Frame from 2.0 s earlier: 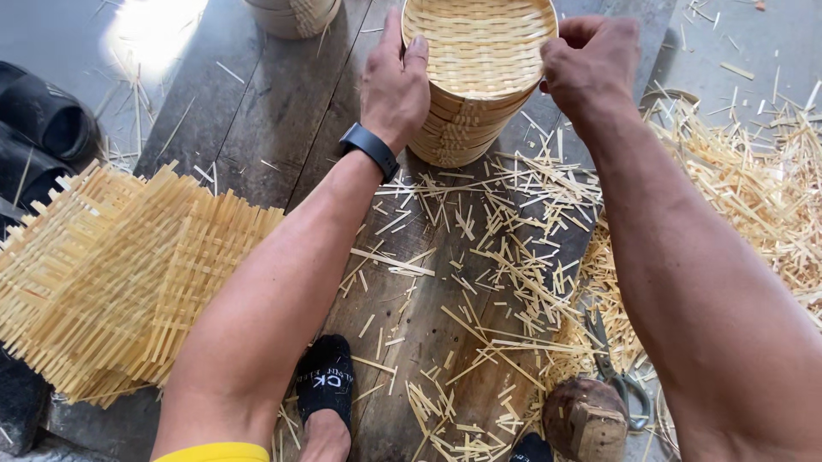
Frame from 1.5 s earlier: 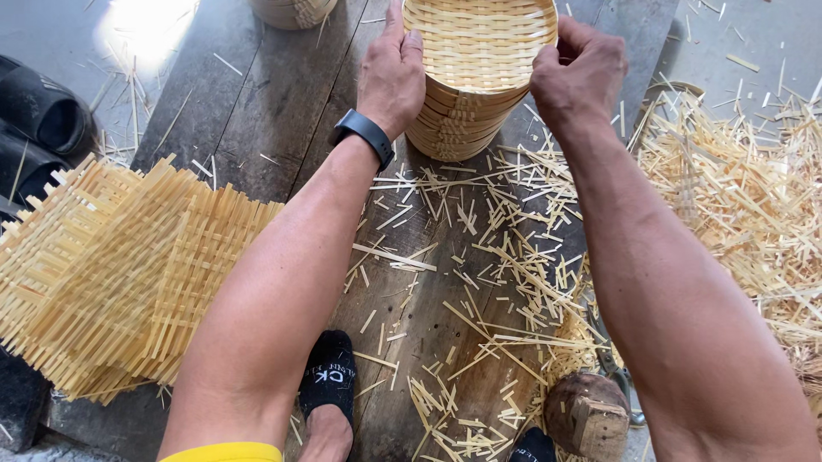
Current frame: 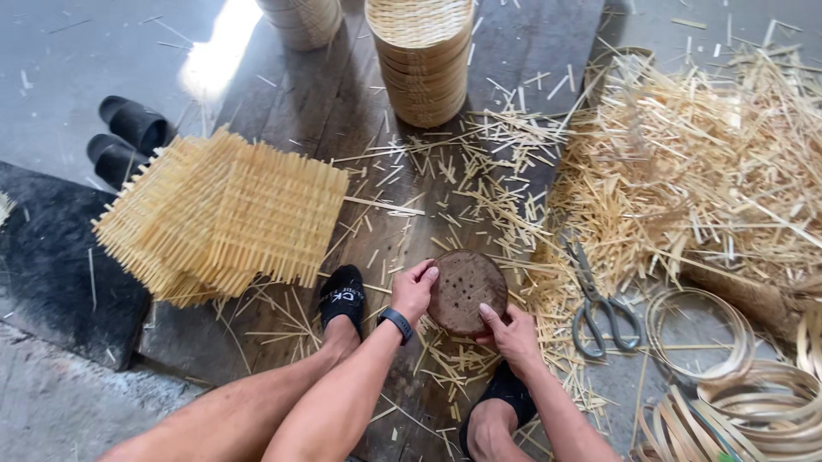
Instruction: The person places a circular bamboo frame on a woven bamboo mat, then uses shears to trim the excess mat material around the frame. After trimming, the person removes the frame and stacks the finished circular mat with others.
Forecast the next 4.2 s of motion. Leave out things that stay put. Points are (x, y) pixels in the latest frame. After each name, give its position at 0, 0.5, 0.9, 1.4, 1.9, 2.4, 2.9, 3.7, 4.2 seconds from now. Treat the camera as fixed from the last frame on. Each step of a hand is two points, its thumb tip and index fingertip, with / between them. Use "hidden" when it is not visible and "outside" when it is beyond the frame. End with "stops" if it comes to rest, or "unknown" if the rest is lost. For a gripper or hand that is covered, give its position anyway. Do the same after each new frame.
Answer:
woven bamboo mat: (276, 214) (274, 211) (272, 210) (225, 183) (467, 298) (468, 287) (468, 278) stops
circular bamboo frame: (699, 335) (699, 335) (699, 335) (699, 335) (699, 335) (699, 335) (699, 335) (728, 324) (717, 318)
left hand: (435, 268)/(430, 256) (338, 246)/(335, 208) (350, 251)/(295, 202) (241, 215)/(214, 180) (441, 330)/(477, 310) (432, 274)/(422, 257) (434, 269)/(408, 229) (451, 320)/(492, 284) (451, 320)/(493, 282)
right hand: (484, 306)/(483, 307) (526, 320)/(515, 320) (529, 317)/(515, 318) (524, 327)/(512, 328) (525, 298)/(509, 292) (506, 287)/(515, 276) (506, 283)/(520, 275) (644, 323)/(668, 318) (672, 333)/(683, 325)

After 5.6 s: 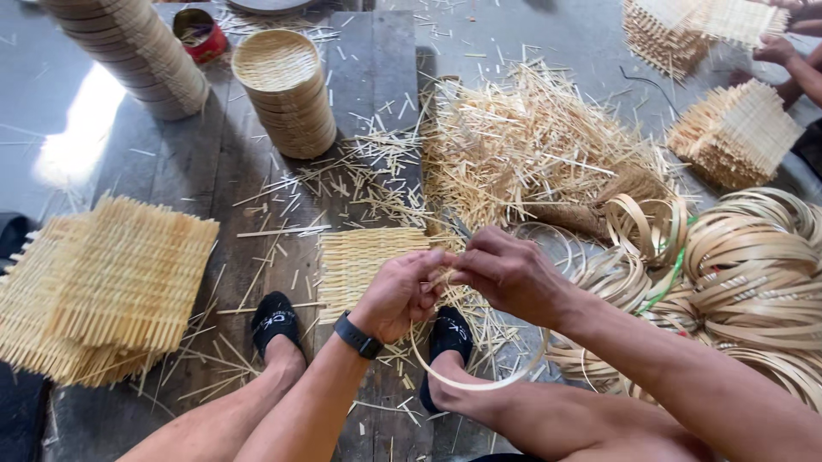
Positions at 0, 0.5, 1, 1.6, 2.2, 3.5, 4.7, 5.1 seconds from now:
woven bamboo mat: (366, 269) (366, 269) (366, 269) (366, 269) (366, 269) (366, 269) (372, 239) (372, 244)
circular bamboo frame: (480, 327) (465, 355) (412, 268) (408, 298) (388, 267) (377, 267) (369, 239) (362, 235)
left hand: (433, 246)/(450, 262) (395, 231)/(412, 287) (360, 220)/(379, 234) (381, 241)/(376, 264) (347, 234)/(353, 255) (348, 273)/(342, 269) (374, 231)/(376, 230) (370, 228)/(372, 231)
right hand: (454, 285)/(448, 263) (422, 287)/(425, 275) (490, 222)/(468, 240) (451, 233)/(471, 261) (446, 242)/(439, 251) (419, 263)/(421, 261) (367, 295)/(364, 250) (373, 269)/(372, 242)

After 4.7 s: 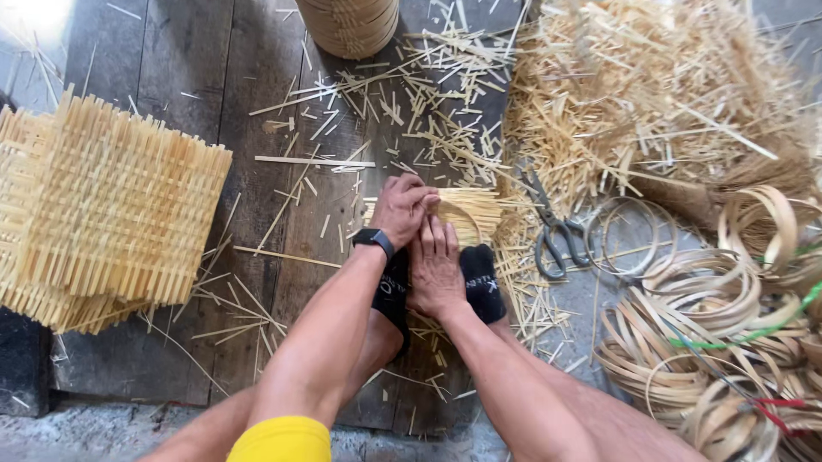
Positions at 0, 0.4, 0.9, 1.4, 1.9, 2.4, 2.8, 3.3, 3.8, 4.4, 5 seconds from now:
round wooden mold with block handle: hidden hidden hidden hidden hidden hidden hidden (437, 266) (442, 259) (441, 253) (453, 254)
woven bamboo mat: (439, 231) (435, 235) (437, 247) (434, 255) (435, 259) (443, 262) (455, 237) (427, 230) (436, 218) (436, 214) (445, 216)
grey metal shears: (551, 226) (551, 226) (551, 226) (551, 226) (551, 226) (551, 226) (551, 226) (551, 245) (564, 265) (543, 285) (521, 259)
left hand: (433, 199)/(435, 196) (429, 194)/(429, 195) (436, 196)/(431, 200) (437, 198)/(427, 206) (397, 218)/(390, 220) (417, 228)/(401, 209) (440, 266)/(452, 248) (456, 291)/(424, 240) (445, 289)/(456, 227) (454, 287)/(445, 228) (467, 286)/(463, 233)
right hand: (412, 278)/(418, 224) (426, 253)/(430, 217) (450, 202)/(444, 200) (452, 192)/(453, 221) (404, 209)/(416, 211) (480, 202)/(481, 205) (641, 297)/(645, 292) (548, 281)/(570, 260) (533, 293)/(539, 289) (513, 305)/(536, 308) (532, 275)/(541, 270)

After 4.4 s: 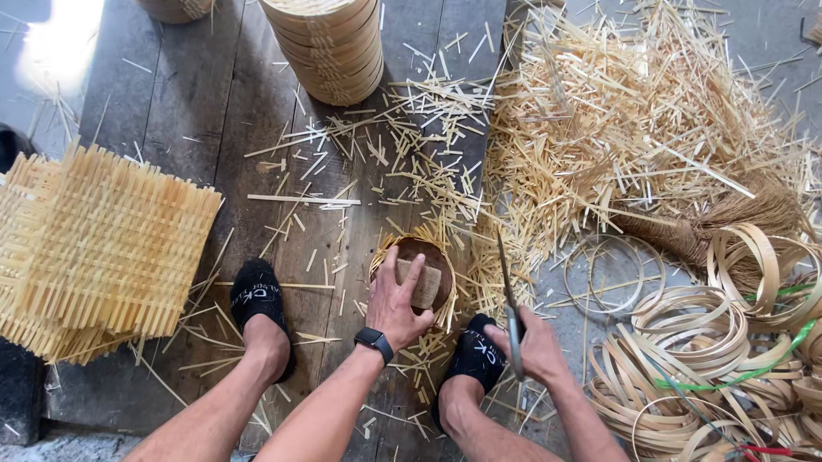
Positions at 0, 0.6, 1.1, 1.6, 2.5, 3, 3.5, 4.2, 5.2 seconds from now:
round wooden mold with block handle: (416, 278) (427, 280) (427, 285) (431, 283) (431, 294) (429, 288) (427, 294) (424, 290) (425, 298)
woven bamboo mat: (416, 239) (425, 241) (424, 246) (428, 246) (425, 254) (424, 251) (420, 252) hidden hidden
grey metal shears: (511, 312) (496, 284) (494, 280) (487, 275) (482, 273) (478, 273) (480, 275) (492, 276) (521, 265)
left hand: (430, 312)/(419, 255) (442, 311)/(437, 260) (429, 316)/(448, 274) (442, 308)/(418, 250) (420, 320)/(453, 273) (442, 316)/(431, 261) (430, 329)/(445, 273) (434, 324)/(438, 266) (434, 331)/(451, 286)
right hand: (489, 331)/(513, 333) (513, 299)/(523, 294) (500, 293)/(520, 281) (498, 293)/(517, 284) (503, 289)/(510, 275) (498, 288)/(513, 279) (500, 287)/(509, 276) (510, 292)/(523, 281) (524, 286)/(546, 286)

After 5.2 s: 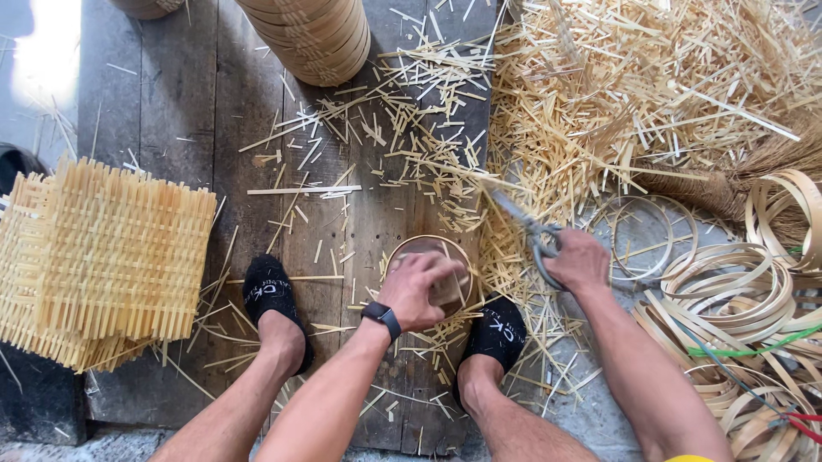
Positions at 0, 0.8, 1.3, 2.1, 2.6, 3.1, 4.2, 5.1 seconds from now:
round wooden mold with block handle: (433, 276) (437, 286) (441, 292) (435, 290) (431, 266) (448, 268) (466, 313) (464, 312)
woven bamboo mat: hidden hidden hidden hidden hidden (429, 249) (390, 246) outside
circular bamboo frame: hidden (438, 284) (442, 291) (436, 290) (431, 267) (439, 259) (390, 246) outside
grey metal shears: (533, 231) (558, 233) stops
left hand: (442, 309)/(456, 262) (392, 207)/(396, 207) (447, 252)/(441, 243) (400, 275)/(394, 272) (411, 297)/(417, 295) (411, 293)/(413, 273) (343, 253)/(354, 250) outside
right hand: (538, 253)/(562, 251) (472, 279)/(481, 269) (473, 281)/(475, 275) (472, 283)/(478, 283) (462, 292)/(460, 295) (478, 284)/(475, 274) (489, 331)/(468, 296) (492, 326)/(465, 295)

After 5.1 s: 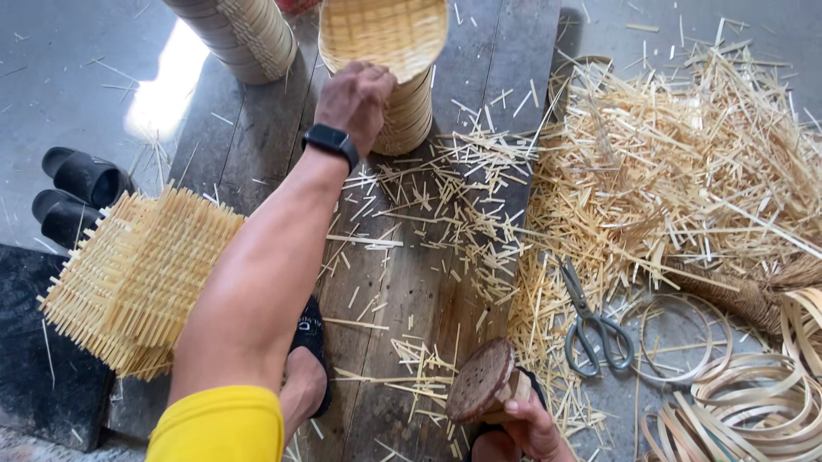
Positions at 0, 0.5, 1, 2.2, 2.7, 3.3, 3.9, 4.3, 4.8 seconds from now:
round wooden mold with block handle: (488, 382) (487, 377) (484, 374) (444, 323) stops
woven bamboo mat: (383, 28) (371, 19) (366, 21) (363, 21) (358, 14) (369, 20) (373, 29) stops
circular bamboo frame: (383, 28) (371, 19) (366, 21) (363, 21) (358, 14) (369, 20) (373, 29) stops
woven bamboo mat: (173, 269) (173, 269) (173, 269) (173, 269) (173, 269) (173, 269) (189, 272) (185, 286) (135, 214)
left hand: (372, 85)/(389, 84) (364, 72)/(377, 78) (415, 161)/(414, 127) (379, 75)/(379, 65) (366, 70)/(375, 63) (357, 75)/(374, 79) (256, 293)/(193, 231) (251, 321)/(184, 269) (207, 309)/(193, 265)
right hand: (514, 403)/(492, 365) (512, 395)/(492, 359) (509, 389)/(490, 351) (483, 375)/(481, 374) (485, 376)/(480, 374) (484, 374)/(480, 374) (484, 378)/(480, 374) (486, 376)/(486, 373) (496, 370)/(491, 367)

